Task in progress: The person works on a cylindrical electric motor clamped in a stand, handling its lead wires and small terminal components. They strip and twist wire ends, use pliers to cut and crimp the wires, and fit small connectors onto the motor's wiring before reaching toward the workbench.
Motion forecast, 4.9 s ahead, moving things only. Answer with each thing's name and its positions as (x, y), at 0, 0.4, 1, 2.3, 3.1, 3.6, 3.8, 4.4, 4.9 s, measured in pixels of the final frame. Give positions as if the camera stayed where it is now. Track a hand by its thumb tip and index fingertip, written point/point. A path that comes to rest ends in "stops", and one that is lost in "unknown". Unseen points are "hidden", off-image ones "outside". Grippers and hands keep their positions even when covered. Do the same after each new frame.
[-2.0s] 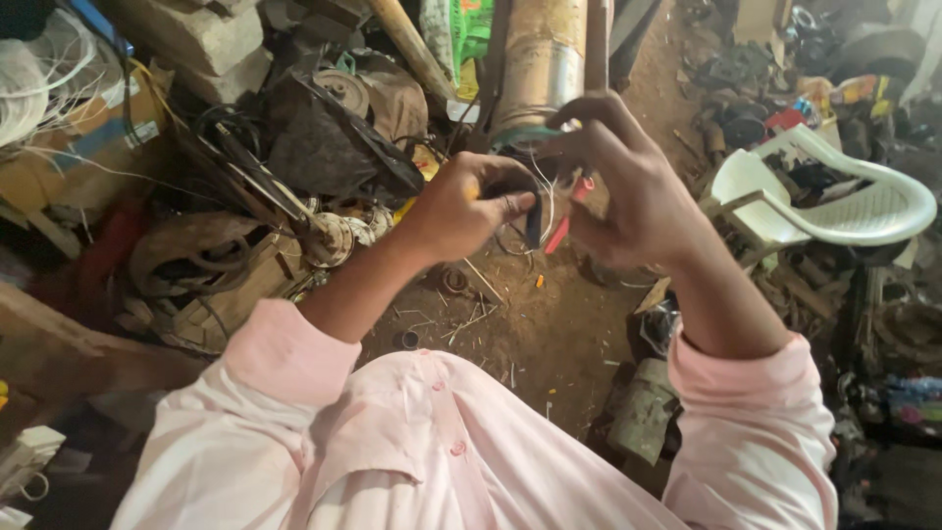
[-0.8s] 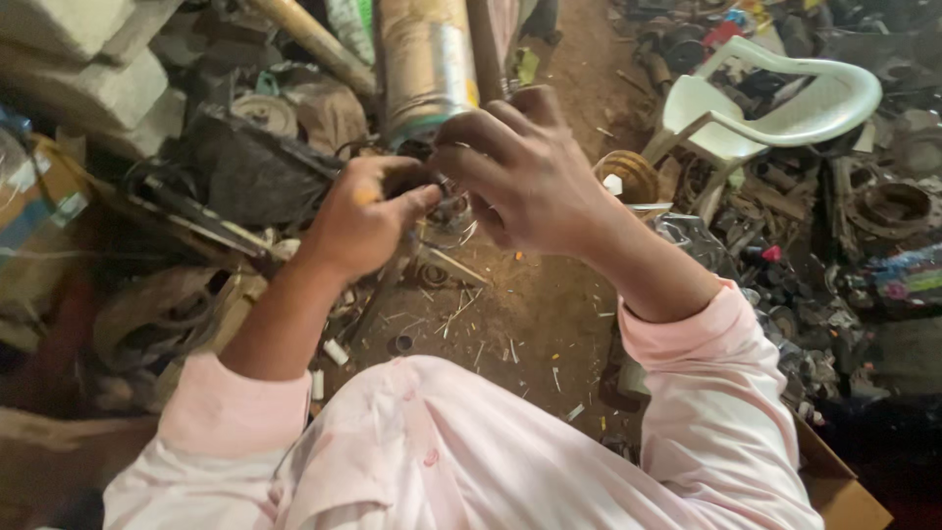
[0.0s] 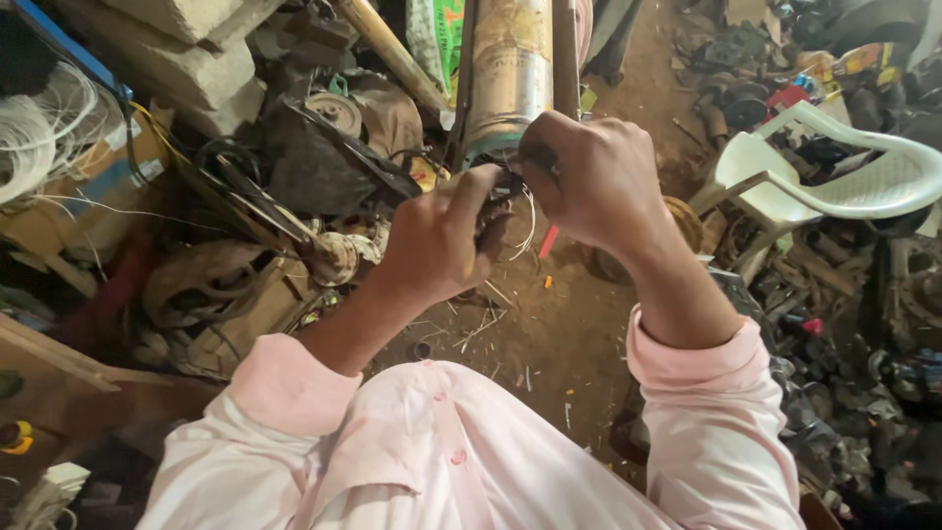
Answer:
black electrical tape roll: (515, 174) (520, 202) (519, 177) (530, 214) (489, 299) (244, 351) (70, 434) outside (10, 517)
bunch of motor lead wires: (524, 218) (525, 223) (526, 223) (522, 190) (494, 213) stops
left hand: (500, 219)/(503, 185) (508, 203)/(519, 207) (514, 225)/(515, 194) (518, 208)/(510, 216) (502, 214)/(490, 177) (206, 355)/(221, 342) (26, 396)/(36, 391) outside (15, 470)/outside
right hand: (521, 162)/(533, 154) (546, 205)/(534, 173) (526, 169)/(536, 154) (525, 220)/(533, 222) (471, 310)/(496, 295) (261, 360)/(260, 348) (82, 423)/(89, 410) outside outside

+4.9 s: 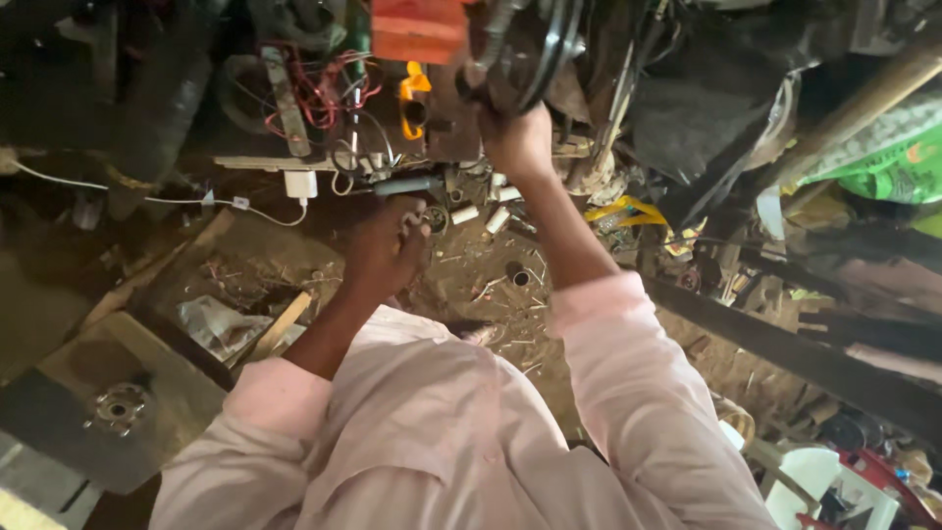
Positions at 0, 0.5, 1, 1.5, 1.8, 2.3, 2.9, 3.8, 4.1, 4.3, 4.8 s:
black electrical tape roll: (412, 222) (607, 331) (696, 416) (746, 504) outside outside outside outside outside outside outside
left hand: (452, 200)/(445, 168) (602, 320)/(628, 304) (689, 397)/(689, 396) (767, 471)/(737, 475) outside outside/(871, 521) (824, 497)/(855, 508) outside outside outside outside
right hand: (454, 71)/(454, 40) (649, 359)/(660, 339) (685, 452)/(711, 466) (726, 524)/(744, 528) outside outside outside outside outside outside outside

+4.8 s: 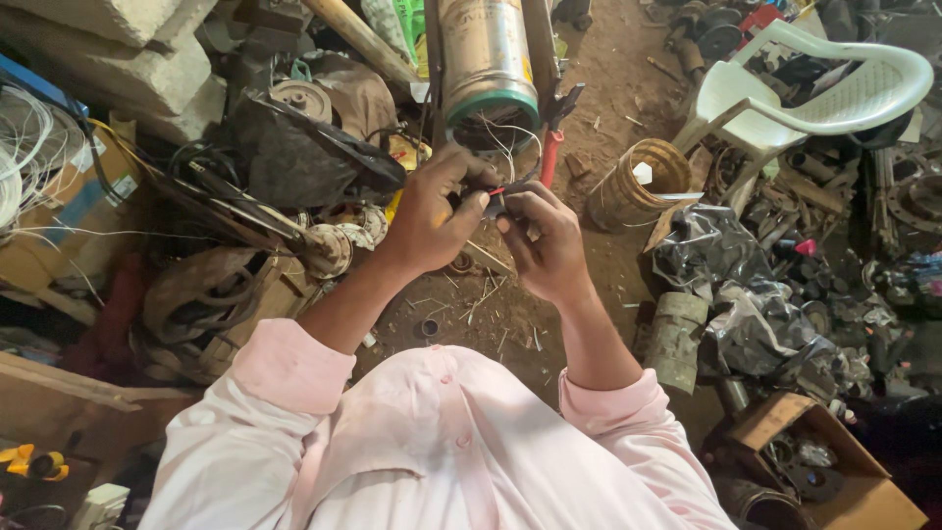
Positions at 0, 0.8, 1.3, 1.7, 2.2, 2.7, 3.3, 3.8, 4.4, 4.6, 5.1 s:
black electrical tape roll: (497, 205) (489, 159) (498, 204) (485, 194) (489, 185) (473, 201) (469, 171) (488, 197) (465, 164) (483, 165) (471, 189)
bunch of motor lead wires: (500, 171) (502, 180) (503, 162) (510, 167) (500, 157) (498, 165) (496, 178) (499, 162) (487, 174) (482, 181) (489, 166)
left hand: (476, 199)/(486, 181) (488, 179)/(478, 177) (490, 183)/(475, 176) (488, 226)/(475, 193) (481, 185)/(475, 174) (478, 222)/(475, 186) (485, 150)/(479, 165) (472, 177)/(468, 167) (465, 169)/(454, 196) (469, 153)/(456, 186) (471, 173)/(466, 167)
right hand: (503, 219)/(505, 207) (508, 219)/(512, 191) (499, 218)/(508, 213) (519, 216)/(511, 195) (494, 205)/(505, 198) (504, 202)/(496, 175) (503, 186)/(517, 165) (480, 227)/(485, 214) (493, 196)/(500, 182) (487, 199)/(491, 183) (490, 217)/(485, 200)

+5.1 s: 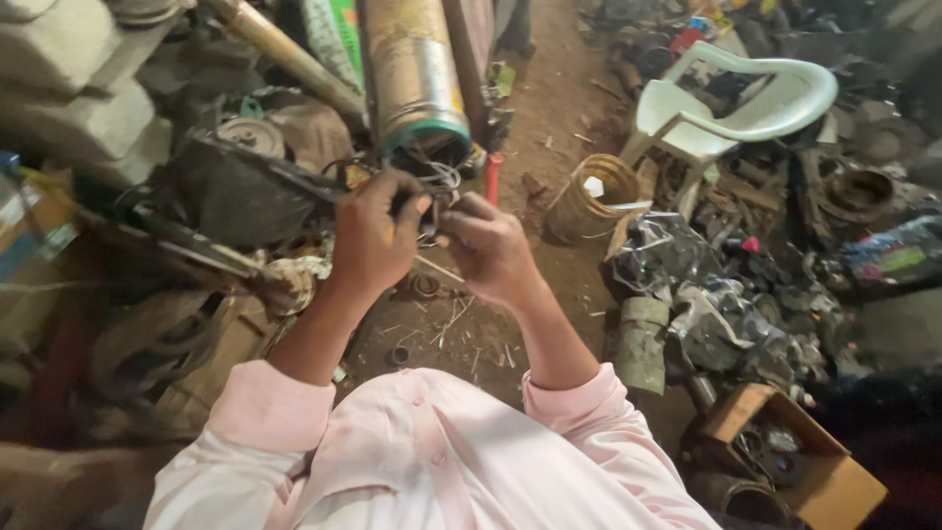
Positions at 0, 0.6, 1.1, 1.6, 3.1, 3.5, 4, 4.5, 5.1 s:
black electrical tape roll: (421, 212) (411, 174) (428, 180) (432, 237) (401, 161) (400, 170) (406, 188) (425, 203) (398, 167)
bunch of motor lead wires: (437, 188) (437, 202) (432, 184) (439, 194) (432, 189) (421, 181) (427, 182) (433, 173) (418, 190)
left hand: (420, 196)/(414, 191) (422, 204)/(406, 208) (422, 206)/(410, 184) (424, 205)/(415, 199) (407, 179)/(389, 207) (401, 162)/(392, 193) (396, 168)/(407, 193) (400, 189)/(399, 183) (394, 155)/(386, 189)
right hand: (442, 238)/(435, 222) (449, 216)/(452, 198) (437, 209)/(443, 193) (437, 256)/(446, 246) (443, 205)/(438, 187) (430, 197)/(432, 166) (426, 199)/(432, 183) (438, 221)/(443, 209) (428, 204)/(423, 175)

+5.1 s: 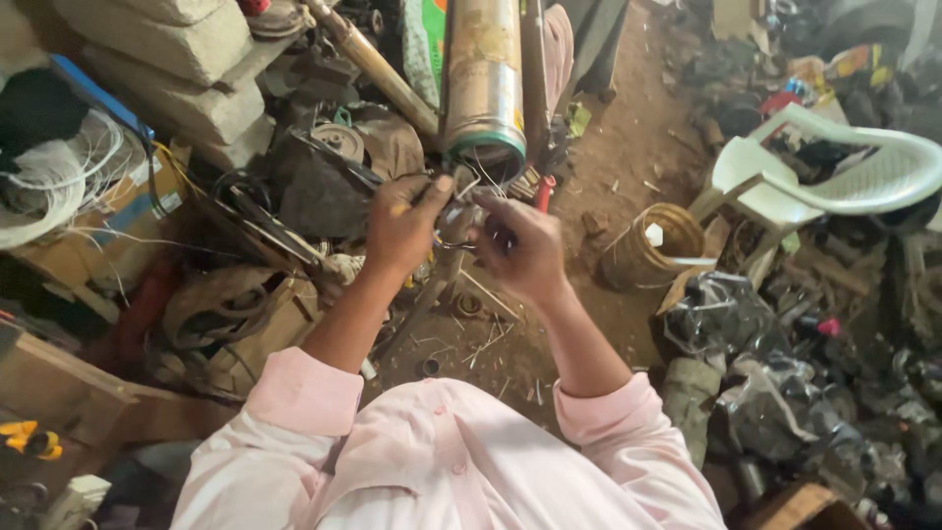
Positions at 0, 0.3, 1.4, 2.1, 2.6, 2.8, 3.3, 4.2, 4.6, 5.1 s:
black electrical tape roll: (458, 183) (475, 198) (483, 215) (460, 196) (453, 193) (459, 197) (478, 219) (439, 317) (414, 378) (499, 350)
left hand: (455, 171)/(443, 201) (462, 201)/(452, 199) (459, 189)/(456, 199) (452, 177)/(453, 209) (445, 186)/(447, 210) (459, 210)/(440, 203) (455, 192)/(456, 207) (406, 153)/(403, 161) (388, 173)/(395, 202) (438, 193)/(428, 184)
right hand: (478, 220)/(478, 193) (474, 209)/(481, 194) (488, 226)/(502, 224) (471, 220)/(476, 192) (458, 223)/(471, 200) (460, 223)/(469, 205) (468, 233)/(478, 210) (386, 362)/(358, 331) (400, 404)/(392, 371) (499, 368)/(482, 343)

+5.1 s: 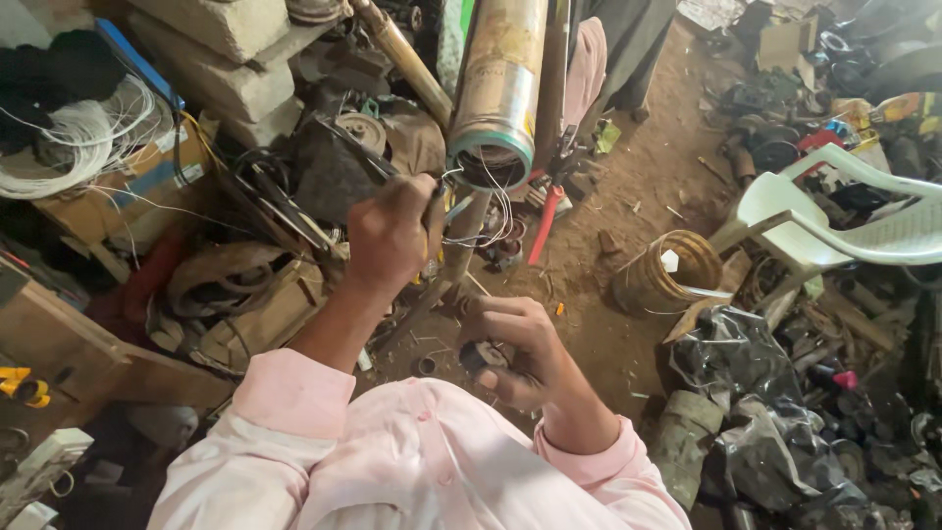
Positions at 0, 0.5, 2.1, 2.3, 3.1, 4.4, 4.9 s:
bunch of motor lead wires: (478, 213) (480, 207) hidden (508, 226) (495, 225) (548, 201) (524, 237)
left hand: (443, 189)/(434, 179) (448, 159)/(451, 165) (81, 335)/(41, 317) unknown
right hand: (479, 376)/(468, 349) (487, 381)/(477, 345) (399, 335)/(401, 303) (424, 324)/(432, 299) (510, 265)/(497, 242) (523, 261)/(514, 243) (487, 315)/(495, 303)

